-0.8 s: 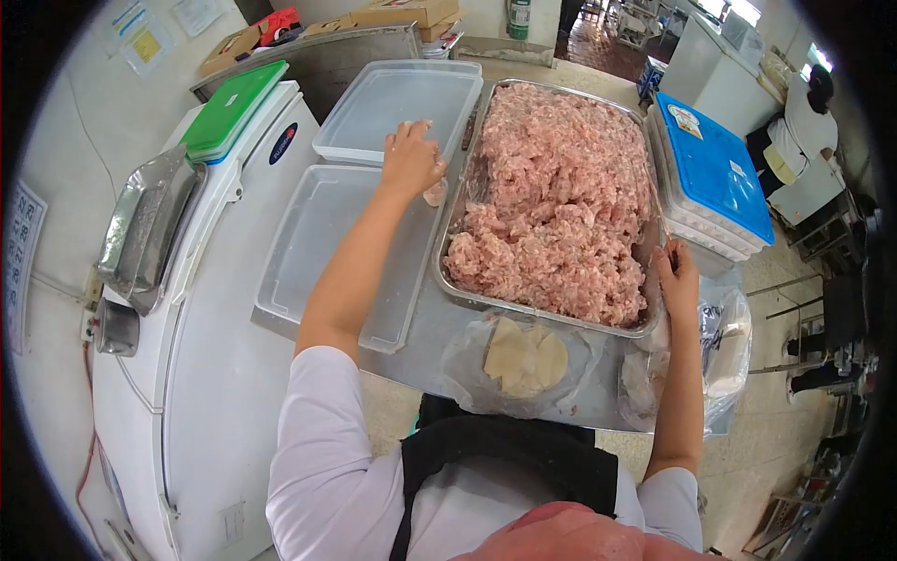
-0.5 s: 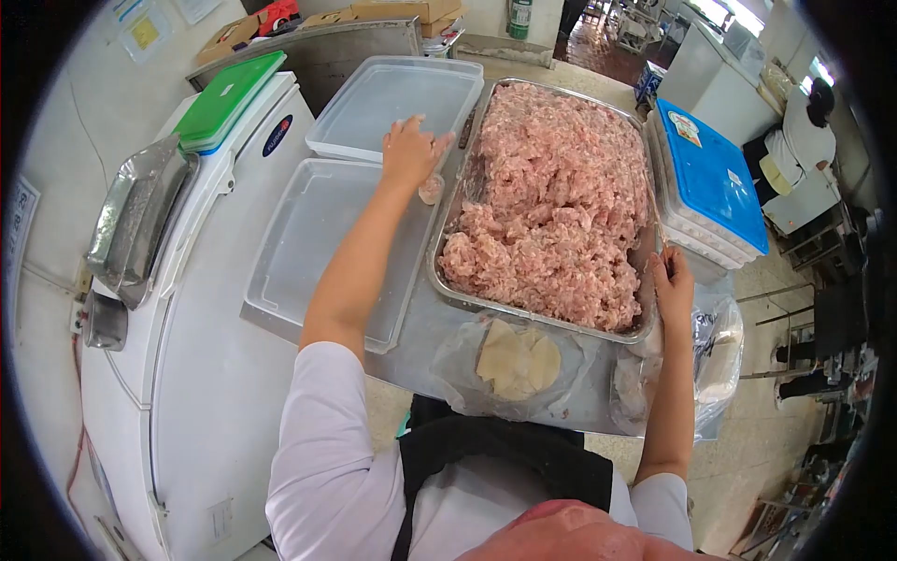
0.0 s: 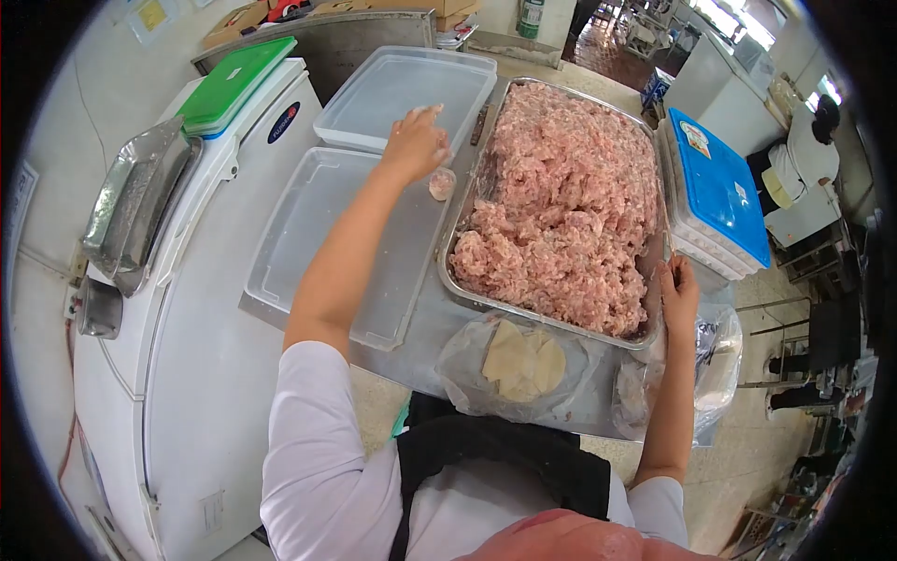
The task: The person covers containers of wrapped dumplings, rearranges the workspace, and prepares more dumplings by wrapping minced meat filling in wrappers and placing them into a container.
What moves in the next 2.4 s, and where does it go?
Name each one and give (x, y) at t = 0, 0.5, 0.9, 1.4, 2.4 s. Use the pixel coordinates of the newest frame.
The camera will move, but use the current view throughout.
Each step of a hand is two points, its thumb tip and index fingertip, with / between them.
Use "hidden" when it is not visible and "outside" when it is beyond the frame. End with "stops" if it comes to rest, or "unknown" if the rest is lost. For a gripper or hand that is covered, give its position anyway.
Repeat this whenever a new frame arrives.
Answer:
translucent plastic lid: (406, 97) (403, 91) (401, 85) (390, 84) (377, 95)
translucent plastic container: (406, 107) (405, 101) (403, 95) (398, 96) (385, 117)
thin metal filling spatula: (669, 247) (668, 248) (667, 247) (668, 246) (465, 137)
left hand: (443, 155)/(440, 146) (433, 143)/(430, 135) (434, 116)/(429, 116) (440, 111)/(431, 106) (428, 118)/(420, 111)
right hand: (663, 264)/(667, 270) (663, 263)/(668, 268) (662, 262)/(667, 269) (664, 264)/(668, 268) (518, 152)/(508, 141)

